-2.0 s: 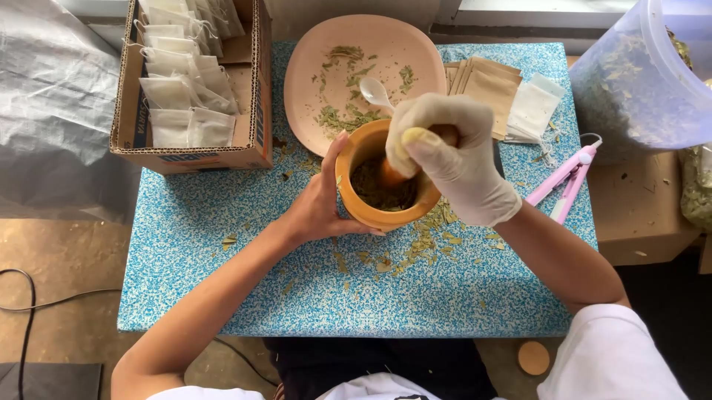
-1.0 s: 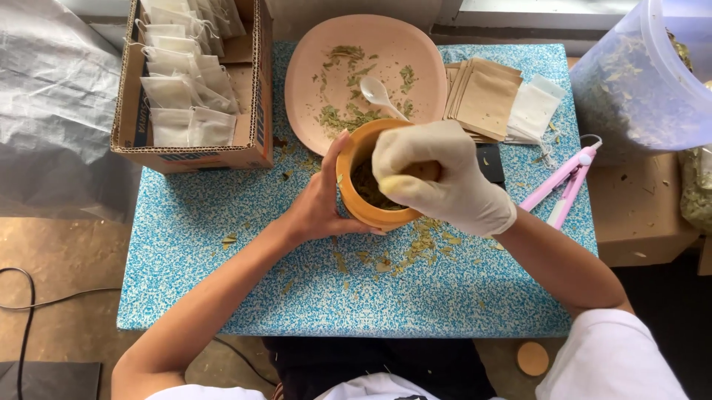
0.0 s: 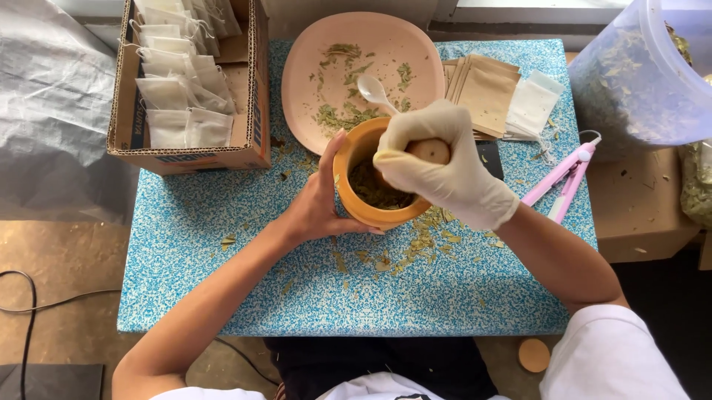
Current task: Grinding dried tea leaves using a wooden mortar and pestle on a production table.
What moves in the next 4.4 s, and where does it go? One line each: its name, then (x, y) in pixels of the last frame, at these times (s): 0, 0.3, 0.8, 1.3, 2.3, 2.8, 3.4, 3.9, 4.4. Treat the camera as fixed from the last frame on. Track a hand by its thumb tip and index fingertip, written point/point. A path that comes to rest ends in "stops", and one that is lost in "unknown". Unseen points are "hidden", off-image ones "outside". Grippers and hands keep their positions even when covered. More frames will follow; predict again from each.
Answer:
wooden pestle: (416, 157) (401, 154) (411, 153) (398, 166) (434, 173) (423, 162) (425, 181) (424, 167) (404, 175)
right hand: (363, 158)/(393, 184) (369, 139)/(398, 168) (365, 135)/(386, 175) (332, 166)/(368, 190) (389, 178)/(421, 217) (381, 144)/(414, 190) (382, 178)/(419, 218) (380, 156)/(412, 200) (368, 177)/(397, 213)

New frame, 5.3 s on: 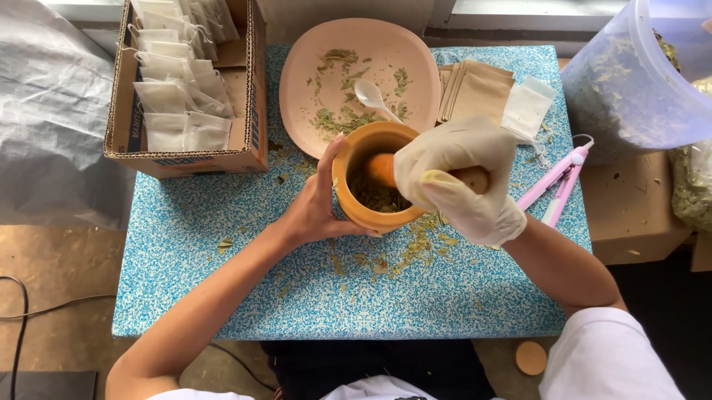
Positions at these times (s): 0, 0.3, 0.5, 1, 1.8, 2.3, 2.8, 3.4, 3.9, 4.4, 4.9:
wooden pestle: (423, 173) (424, 173) (416, 166) (410, 193) (415, 167) (408, 170) (407, 171) (419, 164) (409, 177) (419, 161) (412, 168)
right hand: (391, 167)/(417, 215) (380, 170)/(415, 213) (361, 160)/(398, 197) (376, 192)/(410, 229) (372, 157)/(396, 200) (382, 146)/(413, 186) (395, 148)/(414, 191) (370, 145)/(401, 194) (419, 140)/(426, 187) (383, 142)/(409, 186) (417, 145)/(418, 185)

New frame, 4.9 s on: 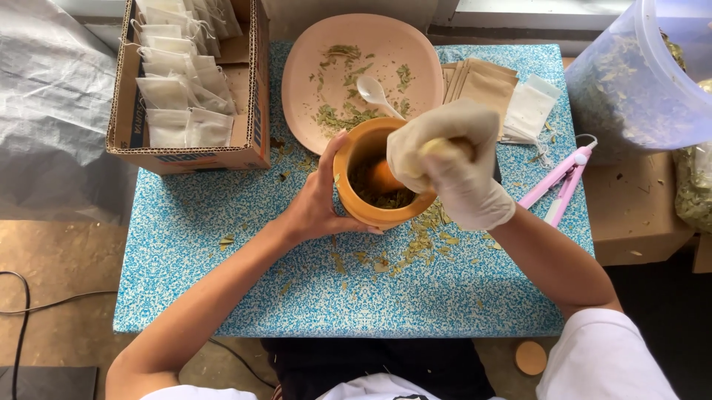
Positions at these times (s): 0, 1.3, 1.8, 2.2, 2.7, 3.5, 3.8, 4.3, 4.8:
wooden pestle: (415, 164) (422, 163) (423, 180) (425, 186) (408, 183) (416, 187) (418, 182) (405, 180) (408, 184)
right hand: (421, 141)/(420, 182) (382, 160)/(395, 182) (397, 205)/(411, 212) (451, 227)/(434, 228) (372, 190)/(387, 206) (414, 214)/(406, 213) (415, 202)/(404, 205) (387, 198)/(385, 197) (430, 212)/(407, 209)

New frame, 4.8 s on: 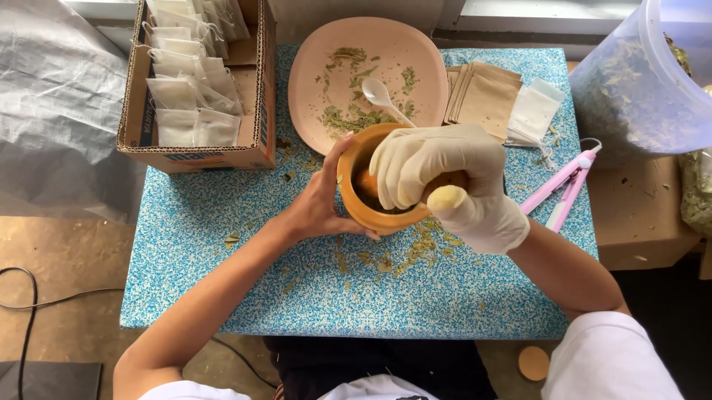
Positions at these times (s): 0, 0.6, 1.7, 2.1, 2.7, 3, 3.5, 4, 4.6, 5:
wooden pestle: (412, 182) (423, 180) (420, 182) (424, 183) (421, 172) (418, 180) (428, 176) (418, 182) (410, 190) (424, 171)
right hand: (432, 208)/(410, 208) (411, 148)/(437, 197) (377, 183)/(400, 209) (380, 182)/(410, 215) (397, 158)/(421, 196) (375, 172)/(410, 212) (408, 177)/(428, 217) (368, 182)/(402, 209) (383, 183)/(408, 216) (372, 164)/(410, 196)

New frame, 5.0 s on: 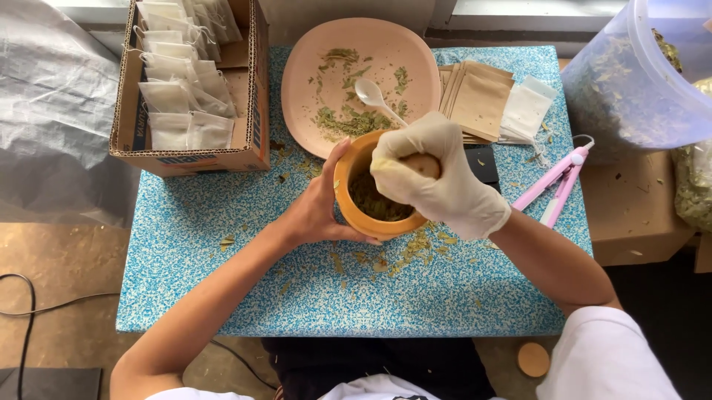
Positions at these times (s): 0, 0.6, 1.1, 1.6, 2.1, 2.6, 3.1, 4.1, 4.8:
wooden pestle: (413, 170) (408, 185) (416, 179) (411, 182) (399, 197) (407, 189) (425, 201) (422, 185) (421, 188)
right hand: (361, 164)/(400, 195) (388, 143)/(410, 191) (376, 164)/(410, 202) (366, 177)/(392, 207) (378, 195)/(401, 229) (370, 189)/(392, 213) (399, 218)/(402, 230) (378, 180)/(403, 218) (377, 189)/(410, 215)

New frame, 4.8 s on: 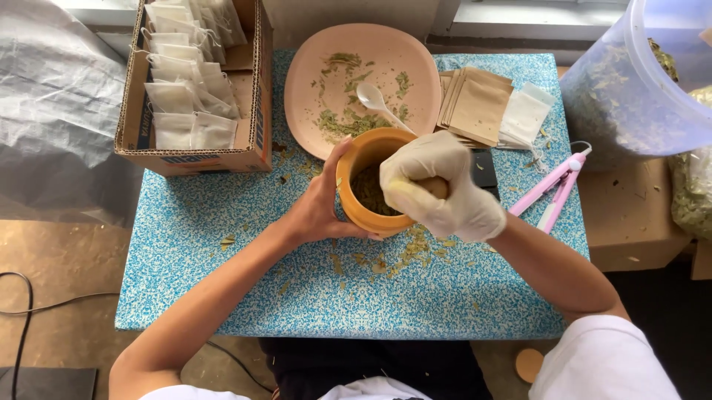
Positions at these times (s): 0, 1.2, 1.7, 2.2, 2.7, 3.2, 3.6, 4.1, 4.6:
wooden pestle: (421, 187) (404, 179) (395, 176) (404, 158) (398, 179) (409, 185) (417, 182) (411, 200) (410, 189)
right hand: (377, 187)/(409, 213) (360, 170)/(397, 213) (393, 139)/(410, 186) (394, 116)/(412, 162) (359, 165)/(398, 201) (445, 149)/(443, 197) (372, 188)/(399, 215) (383, 228)/(390, 239) (370, 188)/(392, 215)

